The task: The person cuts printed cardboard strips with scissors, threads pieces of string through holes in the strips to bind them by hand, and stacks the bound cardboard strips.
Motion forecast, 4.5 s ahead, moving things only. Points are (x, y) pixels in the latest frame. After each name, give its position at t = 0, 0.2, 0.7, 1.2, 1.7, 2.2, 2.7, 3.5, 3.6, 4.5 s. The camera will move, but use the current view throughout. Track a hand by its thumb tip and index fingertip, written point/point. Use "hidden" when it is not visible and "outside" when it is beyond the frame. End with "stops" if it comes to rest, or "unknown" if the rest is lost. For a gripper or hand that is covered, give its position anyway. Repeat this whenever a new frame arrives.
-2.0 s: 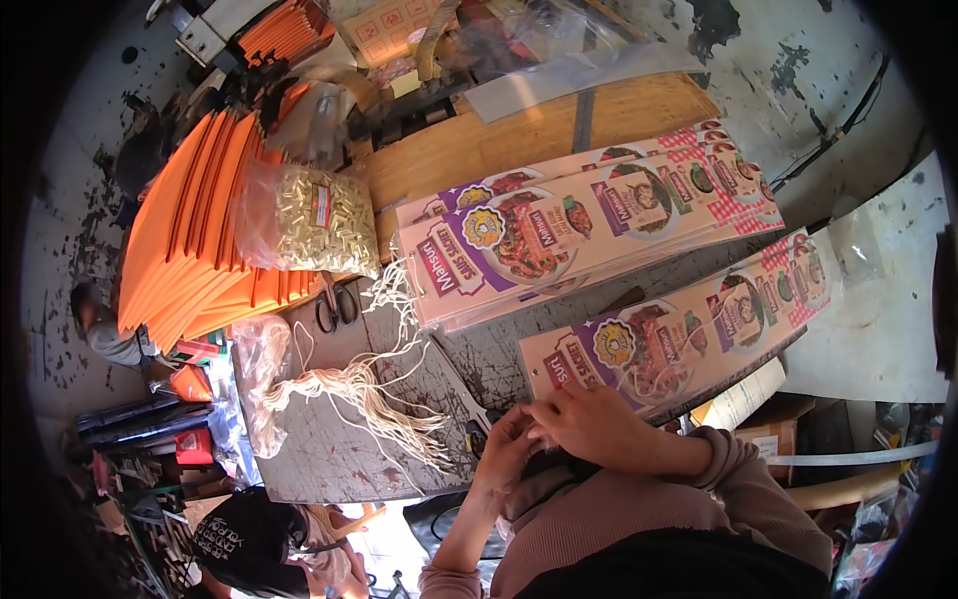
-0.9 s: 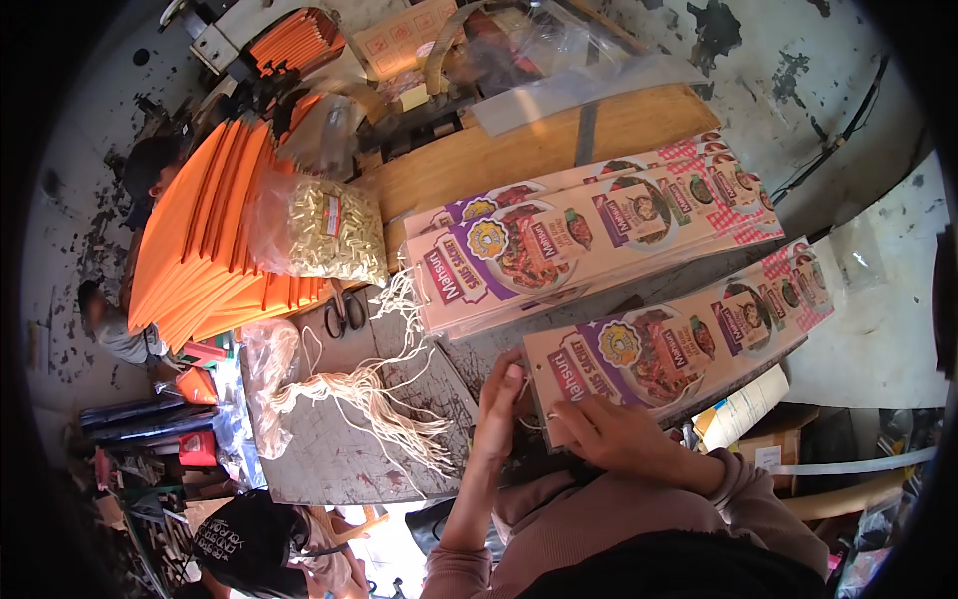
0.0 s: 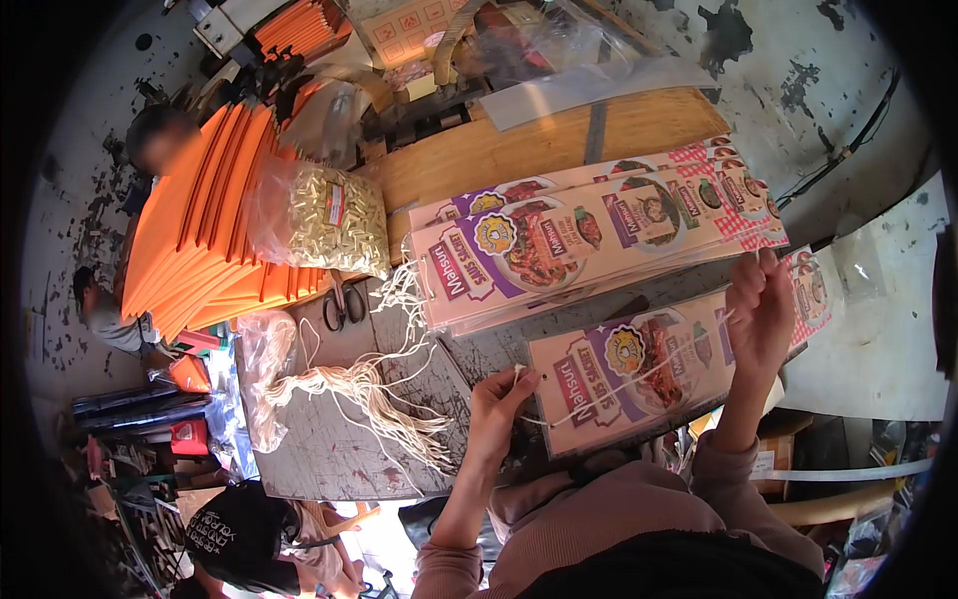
piece of white string: (605, 395) (581, 418) (557, 427) (555, 430) (537, 411) (506, 390) hidden hidden hidden (516, 375)
left hand: (531, 375)/(539, 380) (533, 374)/(539, 383) (530, 378)/(535, 383) (531, 385)/(543, 375) (505, 384)/(510, 383) (519, 396)/(528, 385) (493, 400)/(534, 359) (508, 391)/(536, 392) (498, 381)/(533, 386) (510, 386)/(511, 376)
right hand: (785, 261)/(781, 295) (620, 365)/(620, 351) (574, 401)/(566, 380) (556, 398)/(551, 380) (539, 397)/(557, 356) (537, 412)/(521, 385) (528, 401)/(528, 386) (542, 389)/(543, 380) (520, 420)/(518, 420) (525, 384)/(526, 373)

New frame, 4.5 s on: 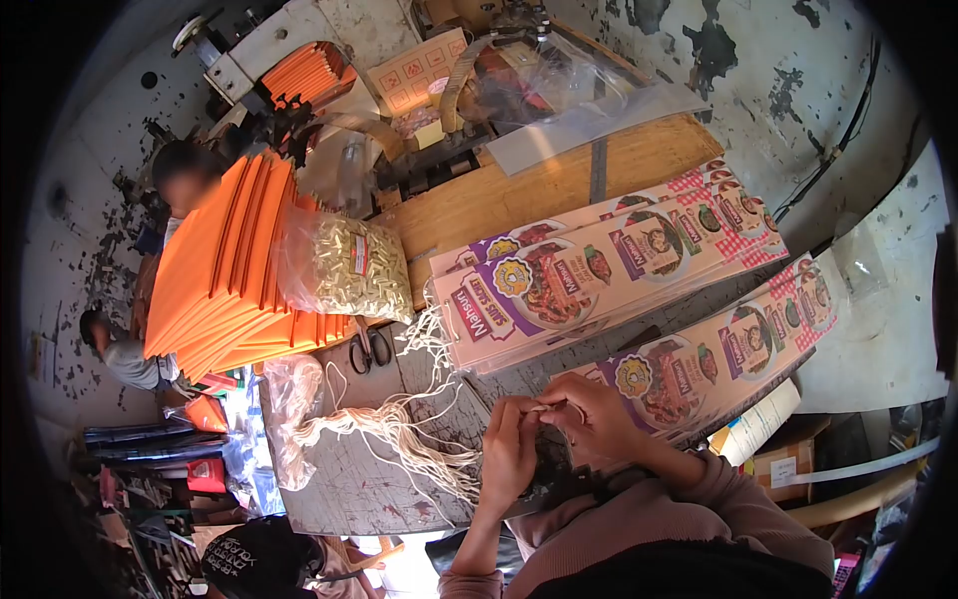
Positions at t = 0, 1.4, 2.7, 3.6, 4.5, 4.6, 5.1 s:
printed pink cardboard strip: (704, 356) (705, 357) (593, 224) stops
piece of white string: (540, 407) (525, 420) (442, 289) stops
piece of white string: hidden hidden hidden (540, 441) (597, 449) (596, 450) (683, 432)
bundle of white strings: (383, 427) (383, 427) (389, 427) (449, 439) (381, 420) stops
large black-handled scissors: (479, 409) (479, 409) (479, 409) (479, 409) (479, 409) (514, 452) (472, 434)
left hand: (536, 417)/(536, 408) (514, 425)/(505, 421) (438, 417)/(430, 410) (441, 405)/(442, 402) (571, 449)/(582, 443) (577, 453)/(584, 447) (535, 444)/(535, 435)
right hand: (550, 414)/(551, 404) (547, 431)/(545, 394) (584, 430)/(572, 379) (640, 443)/(612, 455) (608, 454)/(613, 445) (606, 454)/(612, 447) (594, 455)/(603, 447)

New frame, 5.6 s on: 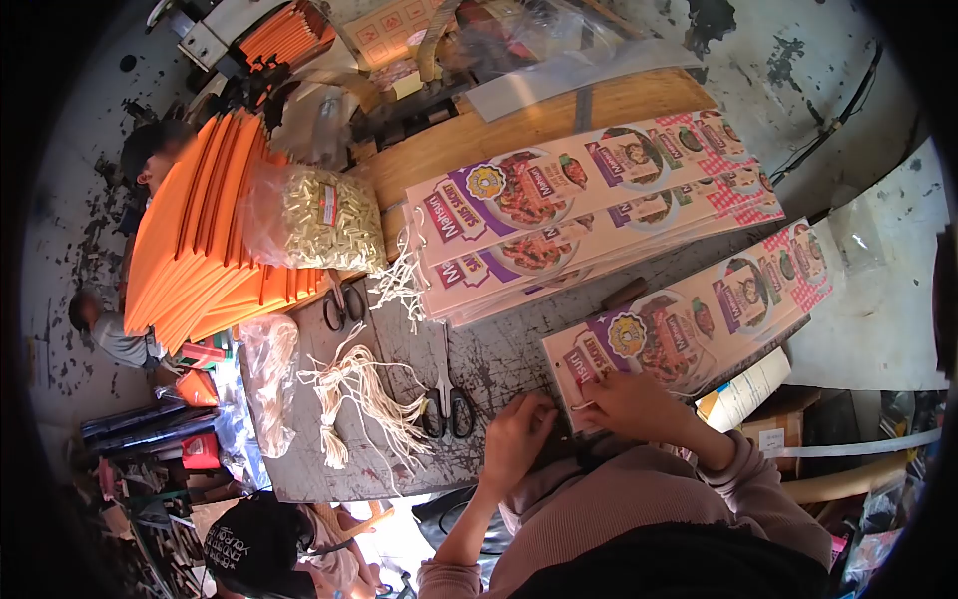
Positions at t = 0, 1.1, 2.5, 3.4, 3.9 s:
piece of white string: (581, 407) (524, 404) (558, 406) (522, 413) (510, 409)
left hand: (552, 419)/(547, 404) (435, 395)/(438, 395) (543, 369)/(540, 355) (482, 392)/(486, 381) (450, 407)/(479, 384)
right hand: (586, 414)/(595, 398) (599, 412)/(609, 400) (573, 372)/(579, 364) (530, 398)/(523, 386) (519, 421)/(521, 406)

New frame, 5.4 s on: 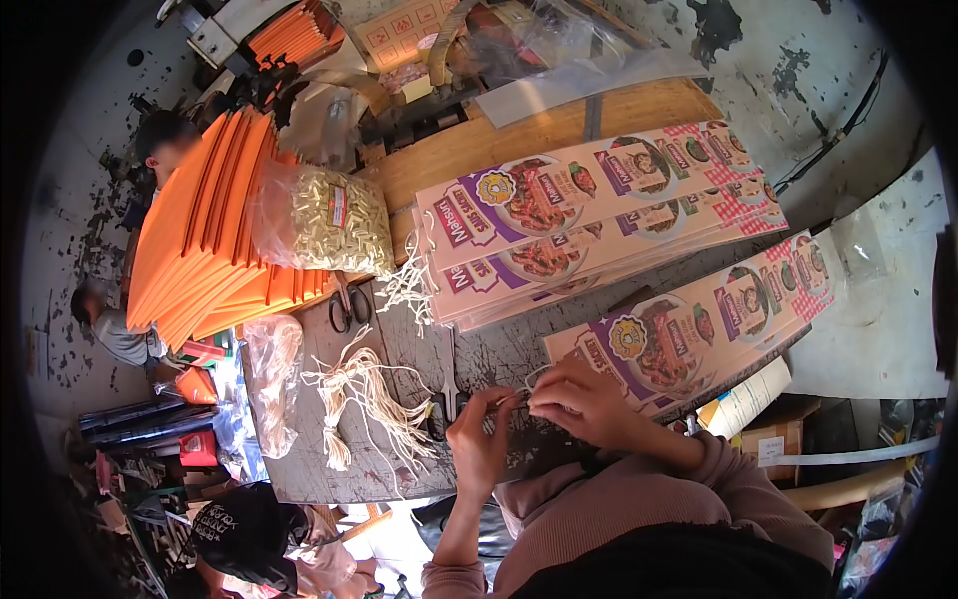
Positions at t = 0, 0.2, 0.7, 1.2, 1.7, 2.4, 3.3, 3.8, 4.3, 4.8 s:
printed pink cardboard strip: (699, 325) (699, 324) (699, 325) (698, 324) (698, 323) (699, 323) (700, 323) (693, 334) (657, 298) (602, 205)
piece of white string: (530, 379) (537, 375) (536, 378) (538, 380) (537, 404) (536, 396) (535, 407) (500, 416) (396, 370) (426, 300)
left hand: (506, 402)/(503, 390) (514, 407)/(512, 395) (507, 416)/(498, 397) (516, 405)/(539, 406) (529, 412)/(531, 403) (530, 403)/(526, 392) (543, 413)/(531, 401) (488, 425)/(476, 421) (331, 394)/(318, 399) (399, 374)/(397, 364)
right hand: (538, 410)/(539, 396) (533, 417)/(531, 403) (540, 416)/(535, 403) (526, 434)/(527, 426) (538, 396)/(543, 385) (542, 408)/(543, 398) (550, 406)/(544, 389) (563, 409)/(561, 352) (653, 234)/(669, 230) (552, 225)/(550, 189)

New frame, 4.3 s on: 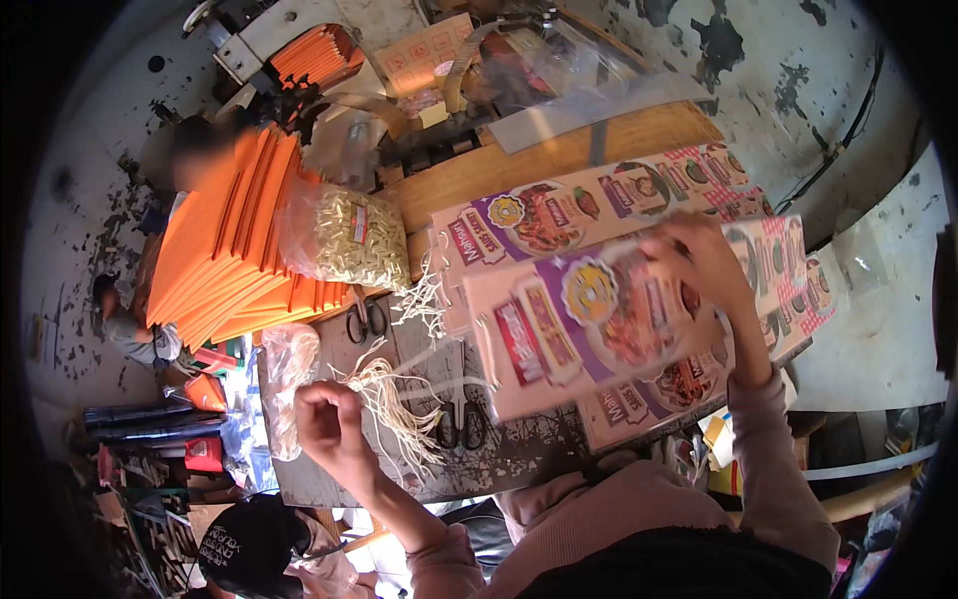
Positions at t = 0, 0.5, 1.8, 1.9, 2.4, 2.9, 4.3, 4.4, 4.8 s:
printed pink cardboard strip: (644, 305) (604, 226) stops
printed pink cardboard strip: (716, 359) (716, 359) (716, 359) (716, 359) (716, 359) (716, 359) (688, 345) stops
piece of white string: (412, 367) (439, 312) stops
piece of white string: hidden hidden (539, 358) (569, 333) (632, 323) (671, 316) hidden hidden hidden
bundle of white strings: (380, 389) (365, 393) (407, 395) (392, 379) (353, 379) stops
left hand: (350, 389)/(338, 394) (411, 383)/(410, 373) (374, 423)/(363, 409) (338, 419)/(325, 410) (561, 435)/(571, 420) (580, 433)/(584, 419) (545, 436)/(554, 430) stops
right hand: (648, 252)/(663, 248) (557, 246)/(555, 212) (624, 323)/(608, 330) (704, 277)/(691, 301) (648, 391)/(636, 377) (686, 328)/(682, 318) (570, 449)/(567, 431) (566, 443)/(567, 432) (568, 451)/(569, 436)

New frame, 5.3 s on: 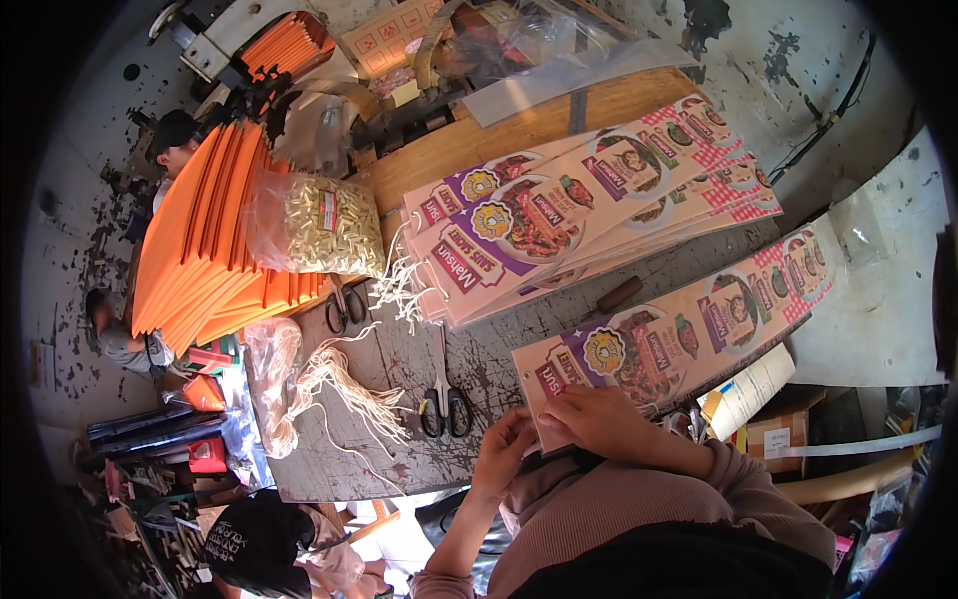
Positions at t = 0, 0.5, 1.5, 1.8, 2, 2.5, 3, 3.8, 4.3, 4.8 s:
printed pink cardboard strip: (684, 335) (682, 334) (685, 331) (684, 334) (684, 336) (682, 337) (679, 332) (672, 356) (667, 352) (659, 353)
piece of white string: hidden hidden (643, 401) (643, 403) (643, 404) (601, 410) (560, 414) (606, 393) (561, 464) (569, 477)
left hand: (532, 429)/(542, 414) (532, 428)/(541, 416) (526, 418)/(537, 414) (530, 425)/(538, 413) (530, 425)/(536, 412) (534, 425)/(542, 414) (489, 407)/(493, 407) (506, 407)/(522, 399) (512, 414)/(521, 408) (503, 403)/(511, 400)
right hand: (548, 427)/(556, 414) (543, 421)/(552, 410) (550, 429)/(555, 419) (548, 432)/(557, 420) (548, 429)/(552, 414) (539, 438)/(541, 414) (588, 424)/(584, 411) (660, 279)/(650, 275) (545, 416)/(537, 401) (506, 399)/(522, 377)

